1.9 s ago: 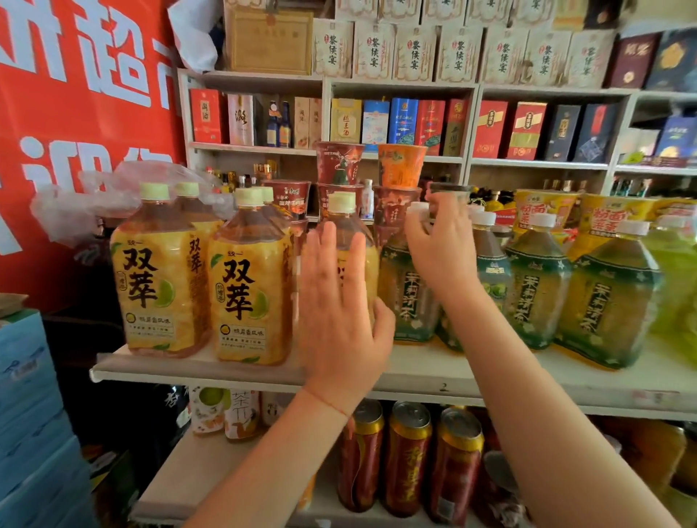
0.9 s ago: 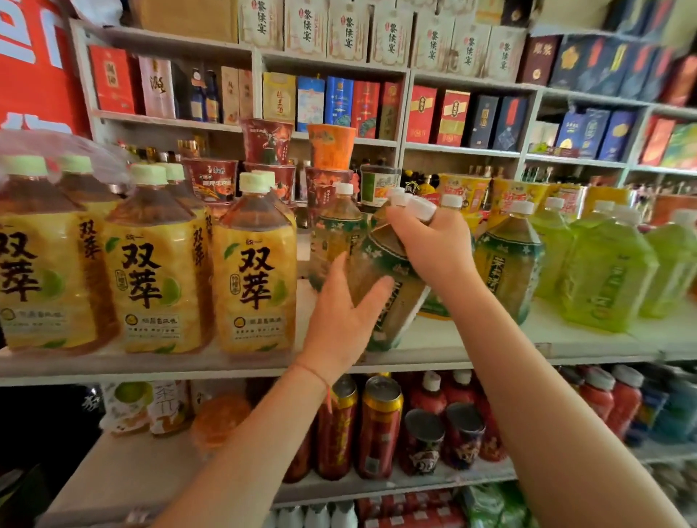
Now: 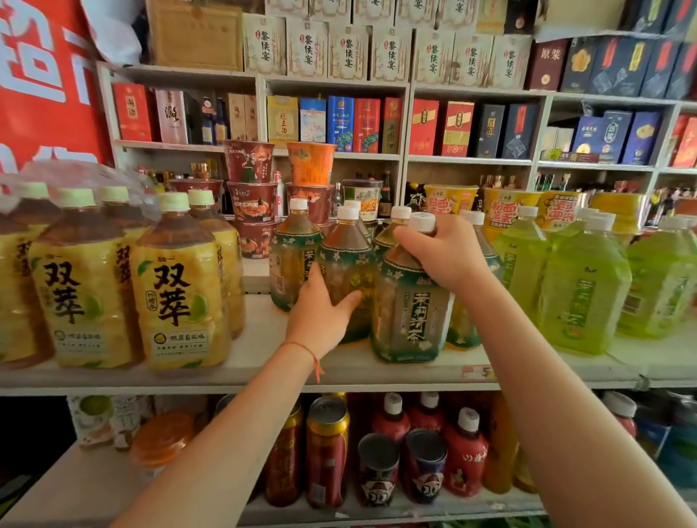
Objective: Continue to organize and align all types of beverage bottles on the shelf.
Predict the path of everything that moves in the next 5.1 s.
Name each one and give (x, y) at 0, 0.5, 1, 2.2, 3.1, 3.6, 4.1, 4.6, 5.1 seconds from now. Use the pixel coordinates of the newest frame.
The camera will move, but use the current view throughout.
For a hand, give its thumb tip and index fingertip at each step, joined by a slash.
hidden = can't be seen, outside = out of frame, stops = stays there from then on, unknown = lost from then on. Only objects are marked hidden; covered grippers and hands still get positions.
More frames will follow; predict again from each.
dark green jasmine tea bottle: (414, 291) (418, 290) (418, 290) (418, 290) (418, 290) (418, 290) (418, 290) (430, 294) (471, 295)
dark green jasmine tea bottle: (348, 274) (345, 278) (341, 280) (355, 284) (333, 294) (301, 295) (294, 293) (288, 294) (288, 294)
dark green jasmine tea bottle: (295, 256) (297, 255) (300, 256) (299, 271) (293, 275) (300, 270) (306, 265) (313, 259) (313, 259)
dark green jasmine tea bottle: (394, 237) (394, 237) (394, 237) (394, 237) (394, 237) (394, 237) (394, 237) (394, 237) (405, 268)
left hand: (361, 287)/(327, 257) (298, 268)/(274, 251) (317, 267)/(275, 249) (305, 277)/(276, 214) (317, 231)/(320, 219) (264, 241)/(297, 238) (249, 250)/(279, 254) (384, 273)/(393, 259) (403, 268)/(368, 253)
right hand: (397, 231)/(407, 253) (358, 224)/(365, 204) (316, 263)/(330, 229) (336, 275)/(332, 234) (317, 221)/(309, 196) (311, 222)/(307, 238) (335, 253)/(310, 269) (424, 228)/(437, 235) (464, 228)/(468, 245)

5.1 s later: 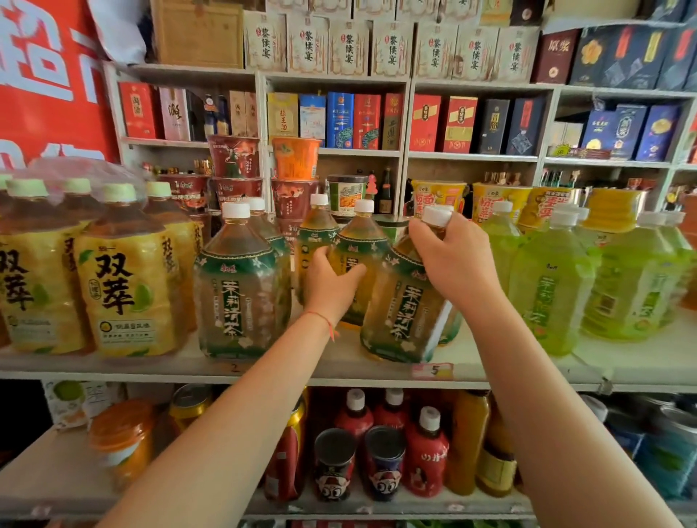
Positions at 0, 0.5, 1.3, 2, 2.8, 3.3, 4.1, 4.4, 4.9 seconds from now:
dark green jasmine tea bottle: (412, 288) (450, 288) (420, 287) (421, 289) (343, 289) (338, 288) (329, 289) stops
dark green jasmine tea bottle: (360, 261) (394, 265) (390, 249) (390, 249) (390, 249) (390, 249) (390, 249) (394, 256) (405, 264)
dark green jasmine tea bottle: (450, 269) (450, 269) (450, 269) (450, 269) (450, 269) (450, 269) (450, 269) (443, 274) (459, 285)
dark green jasmine tea bottle: (316, 242) (316, 242) (322, 246) (336, 271) (329, 243) stops
left hand: (363, 262)/(333, 246) (377, 278)/(366, 254) (338, 255)/(306, 212) (331, 276)/(321, 210) (301, 255)/(317, 247) (297, 251)/(310, 249) (433, 261)/(430, 224) (412, 253)/(379, 216) (434, 225)/(393, 221)
right hand: (414, 220)/(418, 238) (441, 224)/(452, 236) (406, 223)/(417, 232) (408, 224)/(416, 234) (342, 228)/(337, 232) (372, 250)/(346, 271) (454, 220)/(476, 203) (437, 213)/(447, 229) (451, 225)/(451, 244)

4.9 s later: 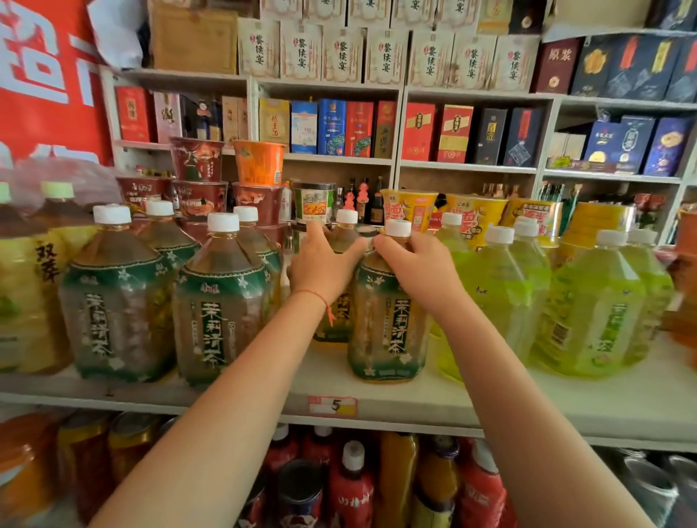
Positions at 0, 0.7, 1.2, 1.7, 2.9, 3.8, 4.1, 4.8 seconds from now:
dark green jasmine tea bottle: (340, 278) (347, 276) (362, 259) (355, 257) (357, 274) stops
dark green jasmine tea bottle: (389, 305) (369, 313) (347, 312) (343, 314) (335, 313) stops
lime green tea bottle: (488, 305) (488, 305) (488, 305) (488, 305) (445, 306) stops
lime green tea bottle: (529, 272) (529, 272) (529, 272) (529, 272) (506, 294) (551, 326) (543, 324) (523, 305)
left hand: (366, 237)/(328, 231) (364, 242)/(366, 250) (312, 265)/(353, 281) (300, 287)/(303, 269) (496, 290)/(430, 248) (486, 283)/(428, 248) (497, 280)/(428, 246) (591, 305)/(521, 250)
right hand: (374, 237)/(379, 259) (378, 237)/(372, 248) (385, 269)/(345, 289) (384, 276)/(357, 277) (488, 266)/(533, 231) (558, 317)/(564, 258) (526, 288)/(570, 274) (580, 269)/(632, 257)

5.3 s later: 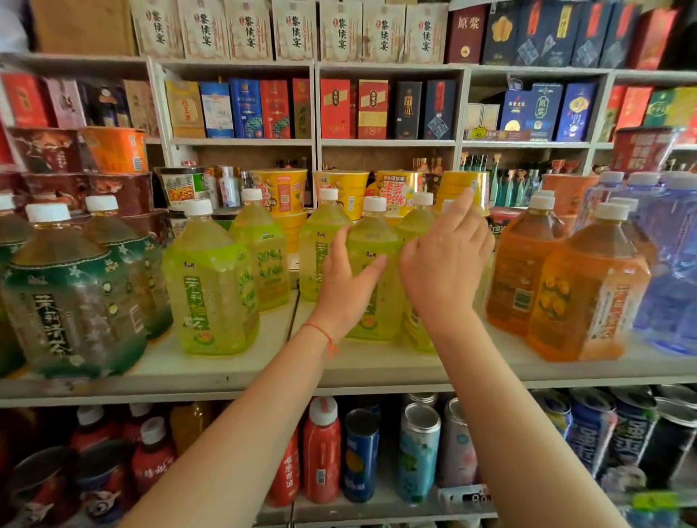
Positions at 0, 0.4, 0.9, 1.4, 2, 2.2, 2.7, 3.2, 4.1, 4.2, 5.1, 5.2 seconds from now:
lime green tea bottle: (210, 281) (210, 281) (200, 279) (205, 288) (220, 290) (221, 289) (208, 293) (190, 295) stops
lime green tea bottle: (258, 248) (258, 248) (260, 249) (255, 261) (262, 249) (257, 235) (232, 234) (224, 244) stops
lime green tea bottle: (372, 272) (398, 267) (398, 267) (398, 267) (398, 267) (398, 267) (398, 267) (398, 267) (398, 267) (398, 267) (389, 270) (390, 271)
lime green tea bottle: (441, 281) (470, 278) stops
left hand: (387, 251)/(353, 219) (255, 224)/(224, 192) (232, 268)/(168, 218) (241, 274)/(184, 221) (172, 240)/(191, 247) (180, 245)/(221, 260) (162, 251)/(210, 260) (203, 259)/(185, 211) (229, 269)/(221, 254) (229, 269)/(221, 254) (315, 291)/(299, 230) (322, 289)/(308, 223)
right hand: (427, 237)/(476, 191) (323, 251)/(320, 240) (239, 258)/(280, 235) (246, 286)/(253, 248) (282, 253)/(289, 254) (274, 248)/(277, 254) (251, 249)/(248, 258) (277, 246)/(292, 213) (287, 243)/(311, 208) (279, 247)/(302, 211) (367, 215)/(396, 197) (374, 206)/(391, 209)

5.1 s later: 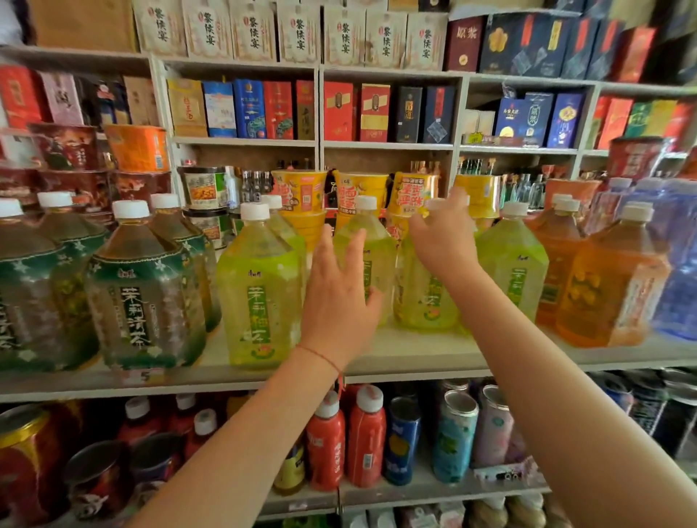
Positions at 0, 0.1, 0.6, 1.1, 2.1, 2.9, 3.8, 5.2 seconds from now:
lime green tea bottle: (428, 267) (429, 268) (438, 284) (377, 284) (366, 285) stops
lime green tea bottle: (507, 272) (507, 272) (507, 272) (507, 272) (497, 278) (470, 268) (466, 279) (466, 279)
lime green tea bottle: (463, 227) (463, 227) (463, 227) (463, 227) (469, 248) (487, 232) (461, 242) (461, 242)
orange drink bottle: (613, 278) (613, 278) (613, 278) (613, 278) (613, 278) (613, 278) (613, 278) (566, 277)
left hand: (373, 285)/(359, 229) (374, 284)/(365, 222) (374, 259)/(373, 219) (336, 239)/(341, 235) (497, 284)/(467, 258) (436, 227)/(464, 236) (554, 256)/(536, 230) (630, 267)/(535, 245)
right hand: (416, 215)/(440, 199) (422, 207)/(435, 210) (416, 206)/(419, 235) (351, 208)/(364, 198) (492, 214)/(484, 220) (473, 256)/(479, 246) (598, 213)/(603, 184) (629, 232)/(567, 249)

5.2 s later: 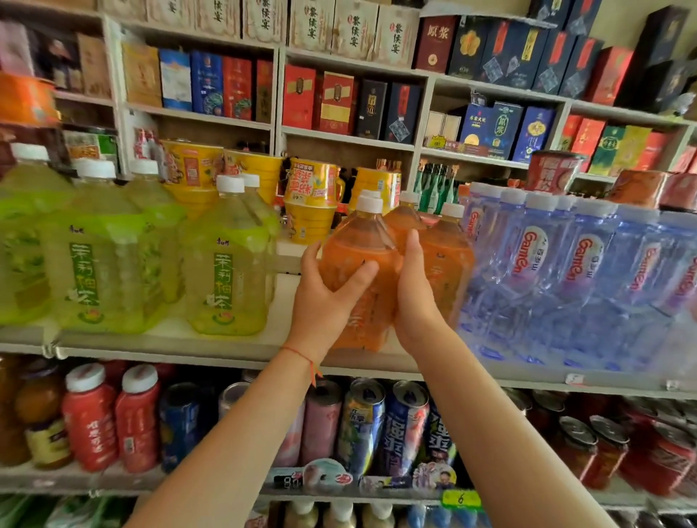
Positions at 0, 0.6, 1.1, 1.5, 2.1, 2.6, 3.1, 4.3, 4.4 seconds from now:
orange drink bottle: (359, 274) (358, 279) (390, 282) (400, 281) (413, 283) (406, 280) (334, 274) (325, 273) (325, 273)
orange drink bottle: (343, 237) (343, 237) (339, 253) (336, 253) (341, 258) (332, 255) (321, 217) (352, 221) (352, 221)
orange drink bottle: (446, 265) (446, 265) (446, 265) (446, 265) (446, 265) (446, 265) (446, 265) (433, 277) (429, 284)
left hand: (376, 264)/(329, 236) (320, 219)/(326, 220) (333, 219)/(325, 203) (371, 241)/(329, 204) (367, 234)/(336, 184) (362, 230)/(359, 222) (317, 190)/(341, 199) (444, 287)/(413, 206) (451, 306)/(403, 215)
right hand: (411, 231)/(368, 245) (395, 223)/(362, 240) (363, 241)/(398, 227) (368, 243)/(418, 225) (383, 247)/(427, 225) (380, 253)/(405, 220) (316, 254)/(356, 217) (404, 230)/(413, 248) (404, 238)/(415, 253)

